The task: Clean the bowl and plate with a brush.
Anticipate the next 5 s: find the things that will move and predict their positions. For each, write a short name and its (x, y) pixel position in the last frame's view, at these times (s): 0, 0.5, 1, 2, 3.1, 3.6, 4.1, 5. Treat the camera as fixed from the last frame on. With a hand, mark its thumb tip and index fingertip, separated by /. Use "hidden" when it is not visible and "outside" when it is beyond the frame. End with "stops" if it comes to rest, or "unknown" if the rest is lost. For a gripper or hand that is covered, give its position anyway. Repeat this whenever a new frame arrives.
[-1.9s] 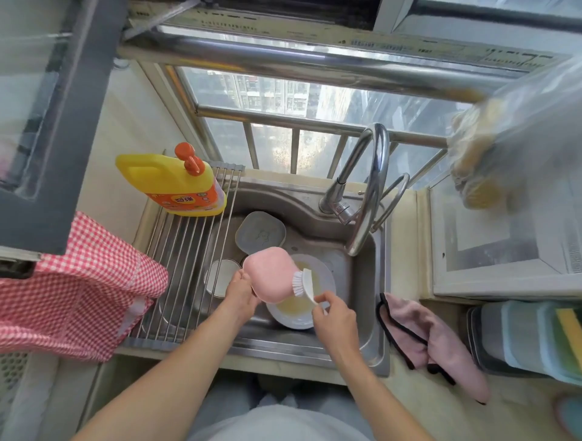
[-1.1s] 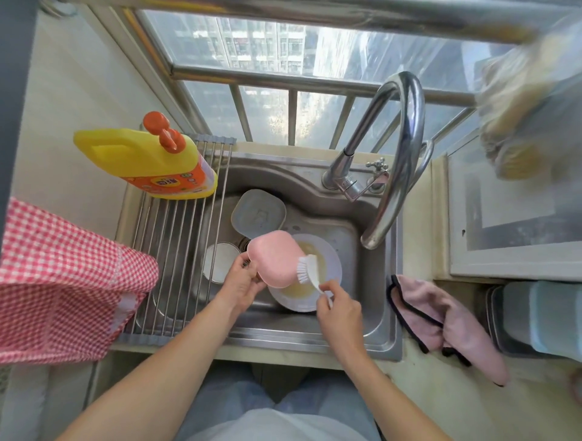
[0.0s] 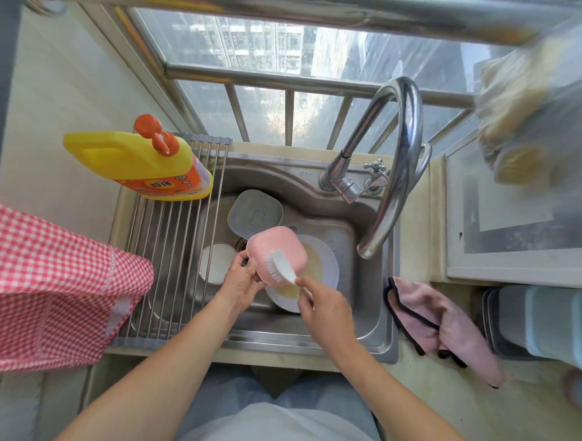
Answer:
pink square bowl: (276, 255) (277, 269) (261, 220) (255, 216) stops
white dish brush: (289, 275) (292, 247) (311, 269) (308, 295) (320, 257) (320, 257) (310, 267) (289, 268)
left hand: (257, 263)/(257, 253) (262, 268)/(264, 262) (259, 229)/(262, 231) (275, 290)/(268, 290) (281, 290)/(275, 286) (287, 281)/(284, 286) (266, 273)/(270, 267) (263, 289)/(266, 283)
right hand: (306, 295)/(298, 283) (303, 263)/(298, 256) (322, 281)/(319, 278) (318, 299)/(310, 292) (329, 266)/(324, 262) (330, 264)/(327, 262) (324, 269)/(319, 267) (300, 275)/(296, 275)

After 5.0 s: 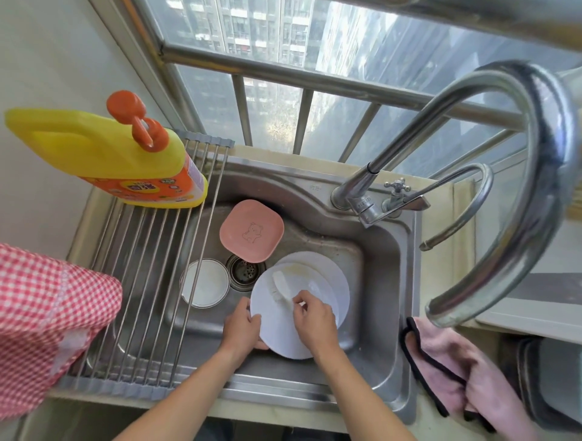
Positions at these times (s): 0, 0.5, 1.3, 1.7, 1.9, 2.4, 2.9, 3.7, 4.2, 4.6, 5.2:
white dish brush: (288, 296) (279, 304) (314, 294) (305, 296) (316, 293) (297, 313) (324, 331) (323, 305) (307, 322) (317, 328) (283, 296)
left hand: (256, 318)/(259, 311) (254, 318)/(258, 311) (259, 317)/(261, 310) (261, 322)/(261, 302) (259, 320)/(260, 301) (257, 317)/(260, 299) (259, 316)/(260, 298) (259, 317)/(261, 299) (258, 318)/(260, 299) (259, 315)/(261, 295) (260, 321)/(265, 296)
right hand: (301, 305)/(296, 304) (288, 315)/(283, 316) (322, 308)/(316, 307) (313, 310)/(309, 310) (324, 306)/(318, 306) (311, 324)/(306, 325) (337, 345)/(330, 333) (322, 328)/(321, 315) (307, 342)/(304, 329) (331, 344)/(325, 338) (298, 306)/(295, 304)

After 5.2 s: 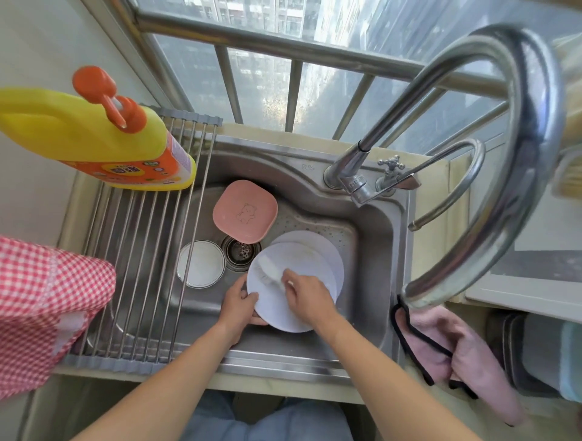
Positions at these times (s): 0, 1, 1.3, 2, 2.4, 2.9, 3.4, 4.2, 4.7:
white dish brush: (277, 275) (296, 264) (280, 291) (296, 271) (280, 285) (319, 277) (317, 275) (304, 302) (318, 268)
left hand: (256, 299)/(260, 276) (257, 297)/(261, 274) (259, 305)/(264, 276) (257, 305)/(260, 278) (258, 303)/(263, 276) (256, 302)/(263, 273) (254, 297)/(259, 268) (251, 296)/(256, 267) (259, 297)/(264, 261)
right hand: (292, 285)/(290, 283) (307, 278)/(301, 275) (296, 298)/(290, 296) (306, 280)/(306, 282) (293, 293)/(287, 292) (329, 295)/(321, 282) (330, 288)/(325, 284) (310, 322)/(306, 307) (332, 286)/(323, 274)

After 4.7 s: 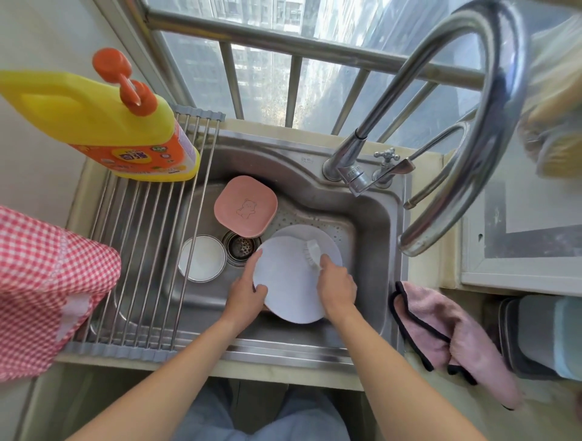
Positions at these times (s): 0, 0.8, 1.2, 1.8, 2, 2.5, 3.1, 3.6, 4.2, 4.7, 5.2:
white dish brush: (317, 260) (322, 262) (312, 254) (287, 261) (309, 246) (285, 255) (311, 247) (305, 245) (302, 247) (311, 246) (291, 254)
white round plate: (292, 279) (290, 286) (276, 281) (289, 281) (293, 279) (289, 277) (283, 276) (281, 274) (281, 273) (286, 273) (290, 271)
left hand: (260, 288)/(265, 253) (273, 283)/(269, 288) (262, 265)/(267, 272) (263, 266)/(272, 268) (256, 272)/(270, 268) (255, 265)/(271, 255) (249, 267)/(260, 248) (249, 265)/(261, 244) (251, 265)/(260, 246) (251, 296)/(258, 272) (262, 253)/(270, 239)
right hand: (332, 277)/(323, 266) (335, 277)/(328, 272) (325, 281)/(317, 272) (302, 275)/(297, 277) (318, 261)/(314, 262) (300, 271)/(298, 274) (318, 262)/(317, 267) (311, 260)/(308, 261) (309, 267)/(308, 268) (317, 263)/(314, 263) (304, 264)/(303, 265)

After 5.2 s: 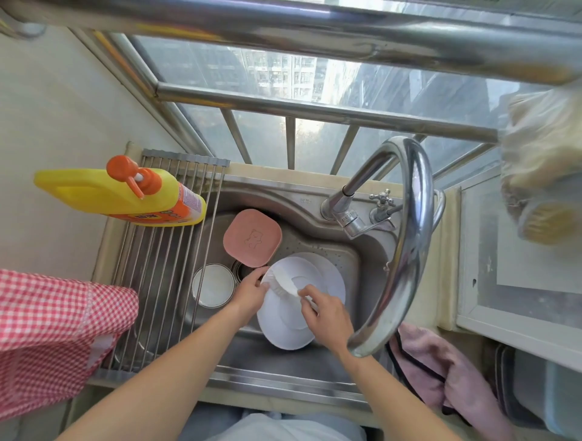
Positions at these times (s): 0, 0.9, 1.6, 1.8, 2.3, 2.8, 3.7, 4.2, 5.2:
white dish brush: (291, 289) (277, 291) (284, 296) (323, 291) (301, 279) (286, 295) (307, 283) (313, 282) (312, 296)
left hand: (266, 287)/(274, 272) (257, 297)/(264, 287) (256, 297)/(262, 292) (258, 297)/(264, 290) (258, 303)/(263, 296) (263, 308)/(266, 275) (273, 297)/(274, 280) (266, 299)/(266, 292) (260, 297)/(260, 290)
right hand: (303, 300)/(303, 300) (292, 302)/(292, 302) (309, 302)/(309, 298) (328, 306)/(323, 308) (306, 296)/(305, 292) (298, 306)/(296, 304) (318, 301)/(314, 301) (319, 297)/(317, 292) (316, 315)/(317, 312)

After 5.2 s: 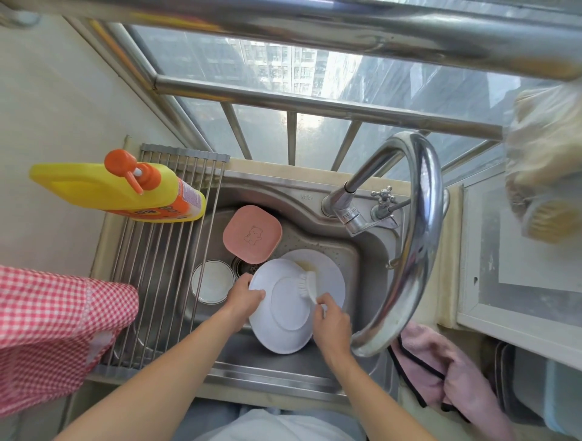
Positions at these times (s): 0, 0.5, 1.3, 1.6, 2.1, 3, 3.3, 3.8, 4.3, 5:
white dish brush: (312, 293) (293, 285) (294, 278) (317, 281) (284, 283) (318, 290) (318, 310) (280, 292) (309, 275) (314, 290)
white round plate: (284, 306) (284, 296) (282, 301) (282, 301) (282, 300) (281, 301) (279, 294) (284, 297) (285, 301) (284, 304)
right hand: (316, 312)/(317, 309) (302, 300)/(301, 295) (304, 295)/(301, 292) (325, 296)/(318, 297) (299, 296)/(298, 295) (328, 300)/(321, 301) (322, 319)/(318, 323) (290, 304)/(287, 302) (315, 292)/(311, 293) (316, 300)/(315, 298)

